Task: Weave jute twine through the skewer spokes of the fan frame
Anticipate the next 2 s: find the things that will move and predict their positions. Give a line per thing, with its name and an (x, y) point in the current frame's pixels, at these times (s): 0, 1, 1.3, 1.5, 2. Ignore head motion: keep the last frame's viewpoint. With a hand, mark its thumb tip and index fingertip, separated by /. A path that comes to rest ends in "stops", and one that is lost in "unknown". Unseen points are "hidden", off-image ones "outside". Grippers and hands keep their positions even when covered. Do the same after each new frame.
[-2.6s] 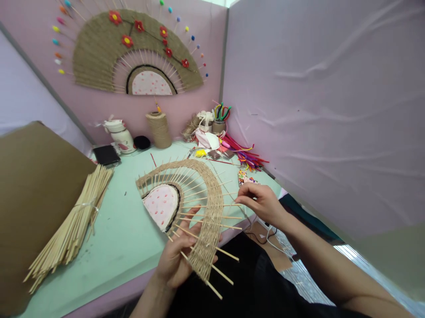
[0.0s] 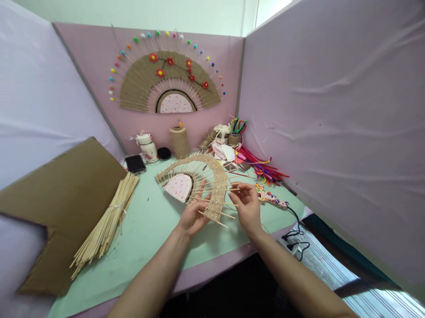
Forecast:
woven jute and skewer fan frame: (198, 185) (206, 186) (211, 188) (212, 189) (219, 191)
jute twine strand: (232, 193) (239, 192) (248, 193) (255, 196) (268, 200)
left hand: (210, 204)/(209, 182) (212, 214)/(213, 183) (214, 218)/(216, 185) (215, 219)/(217, 187) (214, 225)/(223, 193)
right hand: (231, 193)/(239, 188) (235, 190)/(237, 182) (244, 186)/(246, 190) (250, 184)/(253, 189) (258, 185)/(260, 189)

